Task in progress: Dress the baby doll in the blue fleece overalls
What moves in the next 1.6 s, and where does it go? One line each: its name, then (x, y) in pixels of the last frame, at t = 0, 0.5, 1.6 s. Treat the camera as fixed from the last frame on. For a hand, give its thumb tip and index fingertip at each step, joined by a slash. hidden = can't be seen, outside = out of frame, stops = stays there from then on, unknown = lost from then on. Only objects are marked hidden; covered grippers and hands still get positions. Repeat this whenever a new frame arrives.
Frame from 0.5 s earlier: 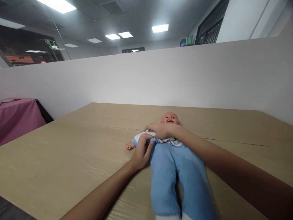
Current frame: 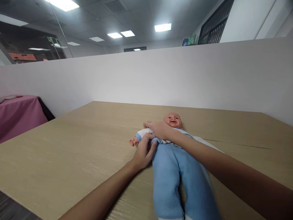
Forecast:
left hand: (156, 142)/(158, 142) (152, 146)/(155, 141) (148, 133)/(148, 135)
right hand: (149, 133)/(146, 130) (163, 129)/(154, 123) (165, 139)/(165, 140)

